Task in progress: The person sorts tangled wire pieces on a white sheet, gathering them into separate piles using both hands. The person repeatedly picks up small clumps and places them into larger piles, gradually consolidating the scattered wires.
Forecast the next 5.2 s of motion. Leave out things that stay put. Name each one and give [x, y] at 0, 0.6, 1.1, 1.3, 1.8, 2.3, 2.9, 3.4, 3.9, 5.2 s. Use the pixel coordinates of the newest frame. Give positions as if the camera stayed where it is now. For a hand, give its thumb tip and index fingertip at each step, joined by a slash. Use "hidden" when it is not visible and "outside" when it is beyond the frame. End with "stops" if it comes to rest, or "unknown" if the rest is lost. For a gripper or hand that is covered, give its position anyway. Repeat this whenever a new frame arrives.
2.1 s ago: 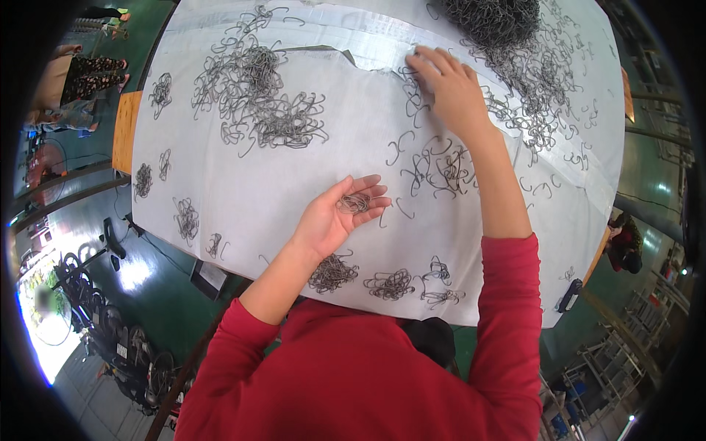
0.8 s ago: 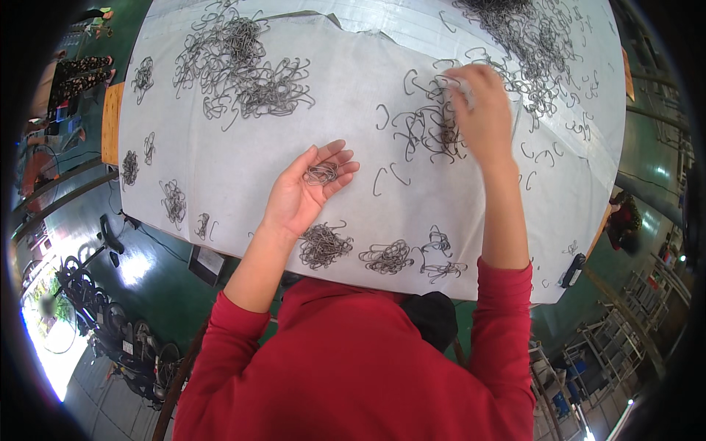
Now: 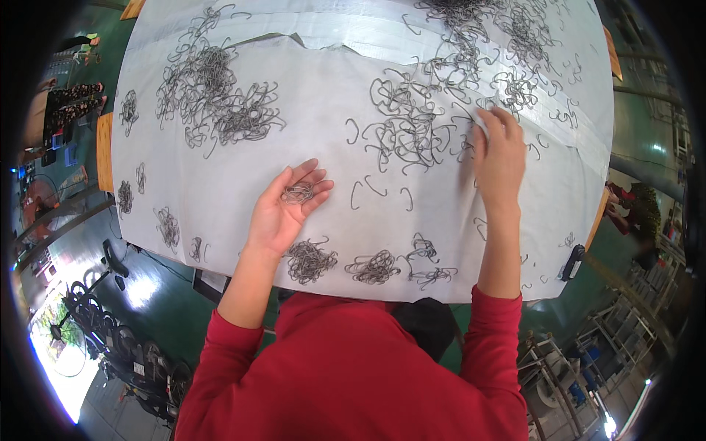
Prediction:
small bundle of black wire hooks: [298, 193] [326, 183] [378, 165] [365, 170] [325, 167] [319, 160] [320, 159] [321, 156] [320, 154] [322, 160]
left hand: [285, 169]/[313, 164] [316, 157]/[347, 155] [370, 136]/[399, 140] [360, 140]/[386, 143] [314, 141]/[341, 140] [306, 134]/[335, 131] [308, 134]/[337, 130] [313, 131]/[341, 127] [314, 129]/[340, 123] [310, 134]/[340, 130]
right hand: [477, 129]/[476, 108] [425, 92]/[433, 93] [442, 134]/[439, 125] [478, 117]/[476, 108] [482, 101]/[483, 101] [474, 108]/[476, 108] [492, 114]/[495, 115] [489, 155]/[488, 157] [465, 223]/[464, 212] [407, 135]/[401, 115]

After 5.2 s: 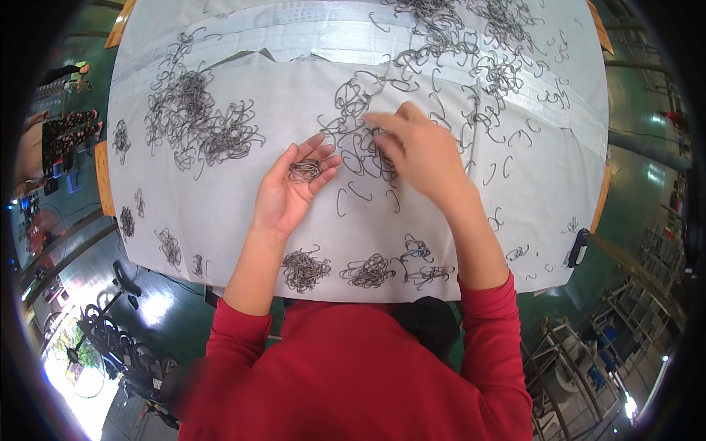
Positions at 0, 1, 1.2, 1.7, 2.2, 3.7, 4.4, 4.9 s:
small bundle of black wire hooks: [306, 170] [302, 170] [303, 168] [306, 169] [306, 165] [328, 193] [288, 189] [287, 190]
left hand: [291, 146]/[321, 138] [287, 147]/[316, 139] [288, 145]/[318, 137] [291, 145]/[321, 137] [295, 142]/[323, 132] [316, 166]/[345, 164] [274, 167]/[299, 160] [273, 169]/[299, 162]
right hand: [386, 136]/[379, 117] [484, 121]/[485, 119] [482, 117]/[481, 113] [469, 124]/[475, 124] [426, 225]/[428, 215] [407, 146]/[393, 137] [445, 82]/[425, 57] [431, 82]/[410, 72]

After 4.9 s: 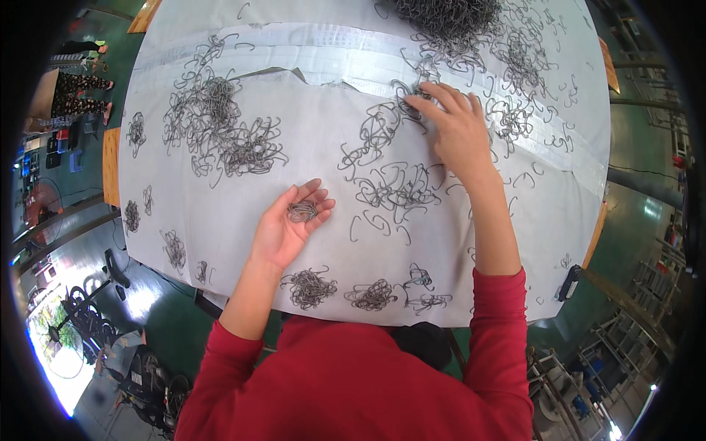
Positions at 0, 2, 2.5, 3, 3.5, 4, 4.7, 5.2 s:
small bundle of black wire hooks: [302, 211] [301, 205] [300, 197] [301, 196] [299, 194] [295, 195] [291, 186] [289, 183]
small bluish-black wire clump: [419, 277] [419, 277] [419, 277] [427, 258] stops
left hand: [290, 188]/[316, 185] [291, 183]/[316, 176] [292, 177]/[316, 167] [294, 176]/[319, 166] [291, 175]/[315, 166] [286, 175]/[310, 165] [282, 169]/[304, 158] [280, 167]/[302, 155]
right hand: [449, 121]/[430, 110] [455, 267]/[454, 260] [442, 306]/[444, 300] [422, 275]/[428, 264] [419, 288]/[423, 289] [442, 291]/[445, 287] [450, 302]/[467, 291] [494, 271]/[511, 263]

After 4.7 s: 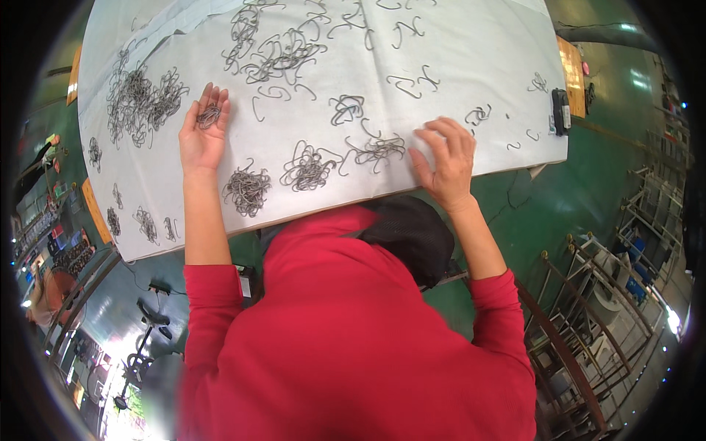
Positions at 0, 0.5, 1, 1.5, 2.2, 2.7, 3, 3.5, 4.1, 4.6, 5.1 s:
small bluish-black wire clump: [347, 109] [347, 109] [340, 111] [338, 109] [372, 108] [480, 113] [479, 114] hidden hidden hidden hidden
right hand: [408, 155]/[415, 130] [446, 106]/[460, 88] [353, 108]/[355, 105] [352, 105]/[351, 99] [374, 104]/[375, 104] [484, 120]/[489, 115] [476, 120]/[476, 117] [355, 106]/[365, 103] [470, 117]/[475, 116] [388, 108]/[394, 102] [382, 142]/[386, 119]

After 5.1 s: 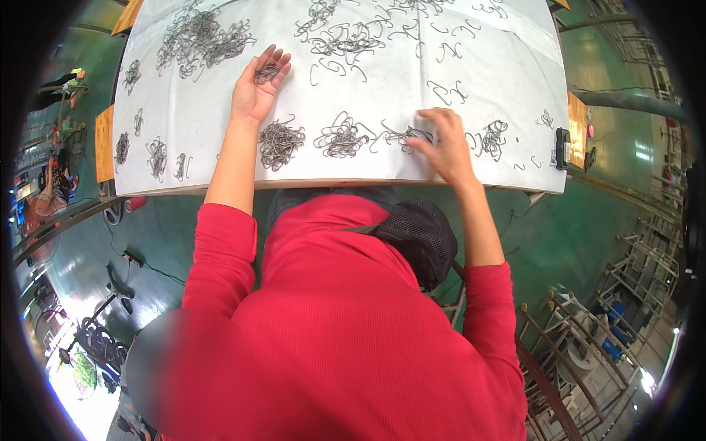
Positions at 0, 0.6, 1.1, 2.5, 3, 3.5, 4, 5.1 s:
small bundle of black wire hooks: [266, 73] [268, 72] [269, 71] [278, 47] [279, 47] [280, 46] [256, 66] [277, 44]
small loose clump of black wire hooks: [411, 139] [442, 141] hidden [437, 145] stops
right hand: [413, 135]/[422, 116] [432, 144]/[445, 127] [411, 136]/[414, 131] [345, 12]/outside [348, 4]/[351, 4] [361, 124]/[359, 114] [336, 39]/[338, 21] outside

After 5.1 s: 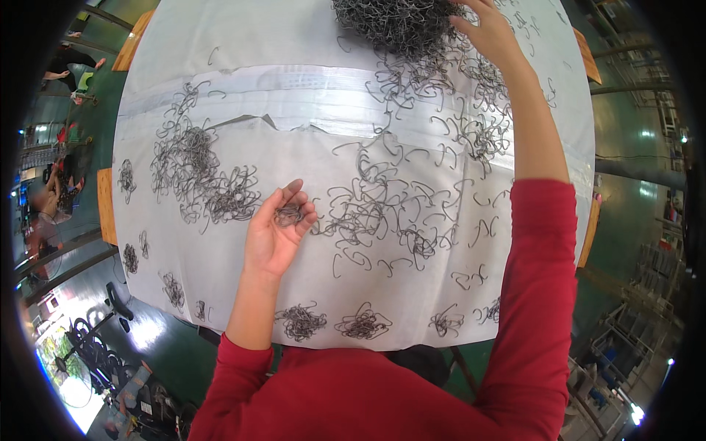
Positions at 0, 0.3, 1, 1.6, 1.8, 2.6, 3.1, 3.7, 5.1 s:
small bundle of black wire hooks: [289, 214] [292, 219] [289, 235] [289, 219] [290, 218] [290, 217] [290, 207] [292, 212] [292, 213]
left hand: [276, 192]/[299, 184] [282, 195]/[305, 188] [277, 215]/[299, 207] [278, 197]/[298, 191] [280, 197]/[299, 191] [278, 196]/[302, 189] [279, 185]/[303, 175] [279, 192]/[304, 185] [281, 192]/[305, 184]
right hand: [453, 14]/[455, 0] [458, 107]/[465, 111] [392, 204]/[393, 186] [437, 88]/[439, 86] [420, 74]/[424, 71] [398, 57]/[401, 55] [456, 295]/[456, 294] [434, 86]/[425, 82] [433, 86]/[432, 92]

